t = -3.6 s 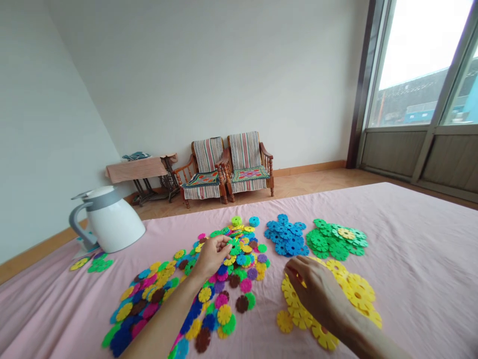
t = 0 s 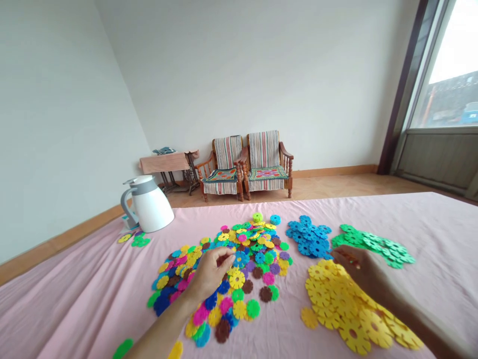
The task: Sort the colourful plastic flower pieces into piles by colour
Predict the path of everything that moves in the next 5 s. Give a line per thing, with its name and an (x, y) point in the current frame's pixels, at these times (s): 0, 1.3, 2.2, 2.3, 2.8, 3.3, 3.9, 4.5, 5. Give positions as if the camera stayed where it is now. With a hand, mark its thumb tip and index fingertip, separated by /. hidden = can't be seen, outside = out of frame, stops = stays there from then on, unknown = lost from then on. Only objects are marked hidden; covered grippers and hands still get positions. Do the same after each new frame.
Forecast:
yellow flower piece: hidden (232, 266) (303, 263) (317, 272) hidden hidden hidden hidden hidden
yellow flower piece: (237, 278) (237, 278) (237, 278) (237, 278) (237, 278) (237, 278) (242, 283) (274, 281) hidden
left hand: (236, 256)/(237, 261) (218, 261)/(222, 261) (217, 268)/(218, 256) (214, 271)/(217, 255) (214, 269)/(217, 260) (213, 257)/(215, 263) (208, 255)/(214, 249) (209, 254)/(212, 254) (235, 271)/(236, 272)
right hand: (331, 255)/(331, 263) (254, 269)/(245, 266) (300, 255)/(294, 259) (318, 260)/(316, 270) (253, 285)/(241, 286) (235, 295)/(229, 284) (238, 295)/(240, 276) (275, 281)/(272, 285) (262, 280)/(258, 276)

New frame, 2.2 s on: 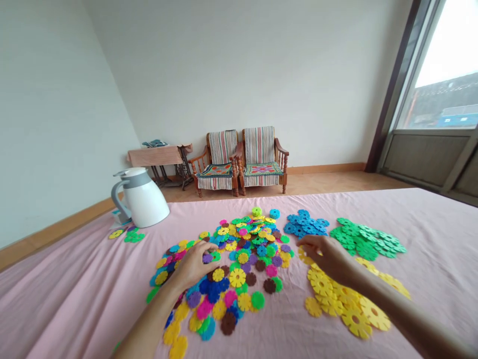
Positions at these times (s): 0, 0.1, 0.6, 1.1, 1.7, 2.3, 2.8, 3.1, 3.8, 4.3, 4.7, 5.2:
yellow flower piece: (305, 254) (319, 263) hidden hidden hidden hidden hidden hidden hidden hidden hidden hidden
yellow flower piece: (237, 277) (237, 277) (237, 277) (237, 277) (245, 276) (279, 273) hidden hidden hidden hidden hidden hidden
left hand: (219, 262)/(220, 250) (216, 265)/(219, 249) (216, 263)/(218, 254) (214, 251)/(217, 257) (209, 249)/(215, 243) (211, 248)/(213, 248) (239, 264)/(240, 265) (247, 273)/(248, 274) (212, 258)/(215, 258) (202, 274)/(211, 263) (206, 271)/(210, 265) (222, 257)/(218, 256)
right hand: (304, 247)/(297, 251) (321, 251)/(318, 261) (258, 278)/(246, 279) (239, 288)/(233, 278) (242, 288)/(243, 269) (280, 272)/(277, 277) (268, 272)/(264, 268) (260, 276)/(256, 277) (352, 229)/(350, 228) (344, 235)/(343, 234) (335, 238)/(332, 236) (318, 245)/(313, 245)

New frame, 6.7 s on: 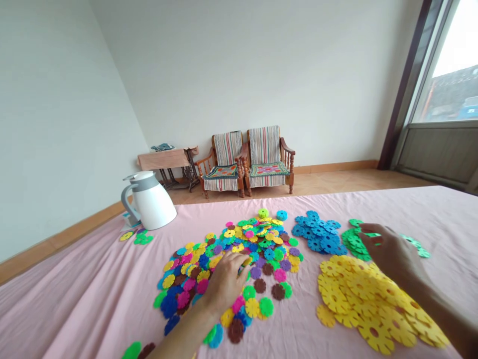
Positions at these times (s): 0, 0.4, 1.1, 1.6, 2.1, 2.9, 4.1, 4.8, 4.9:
left hand: (248, 266)/(254, 260) (255, 266)/(253, 271) (247, 272)/(252, 264) (211, 255)/(217, 244) (218, 252)/(221, 248) (255, 268)/(259, 266) (243, 231)/(244, 238) (233, 241)/(236, 234) (231, 242)/(234, 236)
right hand: (362, 234)/(359, 230) (308, 260)/(300, 261) (373, 234)/(374, 237) (357, 239)/(356, 239) (339, 244)/(336, 245) (365, 236)/(364, 235) (363, 239)/(356, 237) stops

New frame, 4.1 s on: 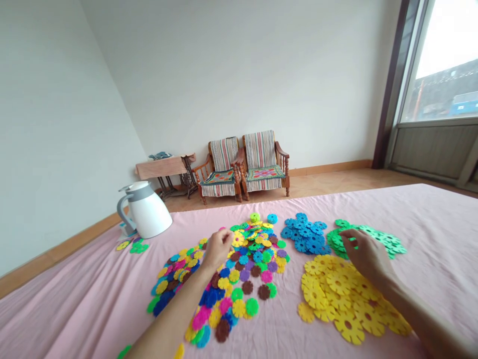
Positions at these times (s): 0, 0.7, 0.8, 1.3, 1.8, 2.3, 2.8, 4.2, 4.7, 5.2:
left hand: (233, 236)/(235, 242) (225, 246)/(228, 239) (223, 247)/(226, 241) (212, 241)/(214, 246) (299, 257)/(297, 258) (229, 255)/(235, 253) (229, 248)/(227, 256) (202, 262)/(210, 257) (231, 267)/(238, 259) (280, 280)/(283, 261)
right hand: (344, 238)/(340, 237) (342, 239)/(337, 239) (342, 239)/(337, 239) (338, 239)/(333, 239) (304, 260)/(306, 267) (360, 228)/(363, 224) (352, 233)/(349, 228) (344, 239)/(340, 236) (320, 247)/(315, 247) (310, 257)/(305, 262)

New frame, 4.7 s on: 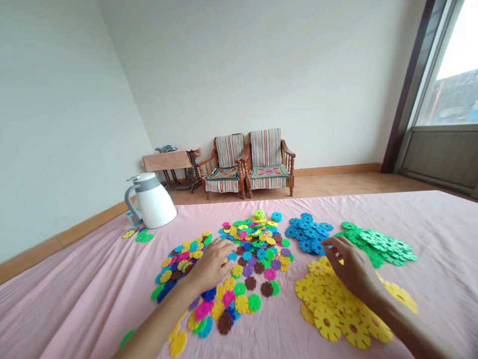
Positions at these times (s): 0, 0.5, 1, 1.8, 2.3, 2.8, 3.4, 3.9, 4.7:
small light green flower piece: (127, 339) (127, 339) (127, 339) (127, 339) (127, 339) (127, 339) (185, 297) hidden hidden
heap of mixed-colour flower pieces: (224, 272) (224, 272) (224, 272) (224, 272) (224, 272) (224, 272) (224, 272) (221, 269) (223, 255)
left hand: (235, 261)/(242, 254) (283, 278)/(287, 259) (224, 261)/(228, 260) (249, 246)/(252, 250) (280, 278)/(283, 263) (136, 344)/(153, 295) (187, 280)/(196, 264) (210, 307)/(219, 273) (226, 285)/(236, 266)
right hand: (326, 248)/(321, 247) (315, 257)/(310, 262) (312, 260)/(306, 263) (312, 259)/(304, 259) (312, 260)/(311, 263) (347, 237)/(344, 231) (343, 239)/(339, 233) (338, 241)/(333, 237) (332, 246)/(328, 244)

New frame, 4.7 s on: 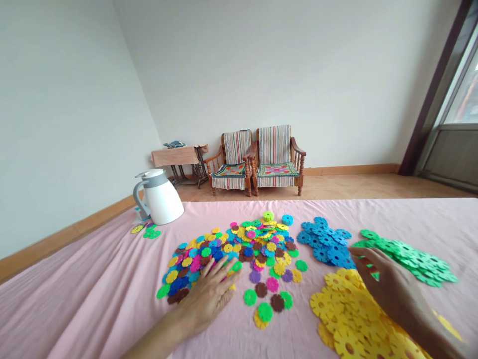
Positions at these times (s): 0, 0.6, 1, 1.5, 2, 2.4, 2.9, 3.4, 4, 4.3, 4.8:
yellow flower piece: hidden hidden hidden hidden hidden hidden hidden (274, 252) (273, 254) (306, 257) hidden
heap of mixed-colour flower pieces: (232, 260) (232, 253) (232, 249) (233, 254) (231, 260) (232, 260) (233, 264) stops
left hand: (234, 293)/(245, 273) (261, 240)/(255, 221) (265, 249)/(262, 231) (255, 225)/(262, 222) (246, 241)/(262, 238) (233, 252)/(244, 244) (234, 234)/(242, 228) (235, 221)/(238, 224) (242, 237)/(246, 234) (229, 247)/(233, 248) (229, 251)/(233, 254)
right hand: (353, 259)/(348, 255) (345, 265)/(340, 257) (345, 265)/(339, 255) (272, 238)/(272, 224) (268, 262)/(262, 243) (274, 240)/(264, 231) (271, 252)/(266, 258) (280, 252)/(275, 251) (279, 254)/(278, 257) (305, 249)/(306, 261) (300, 252)/(293, 252)

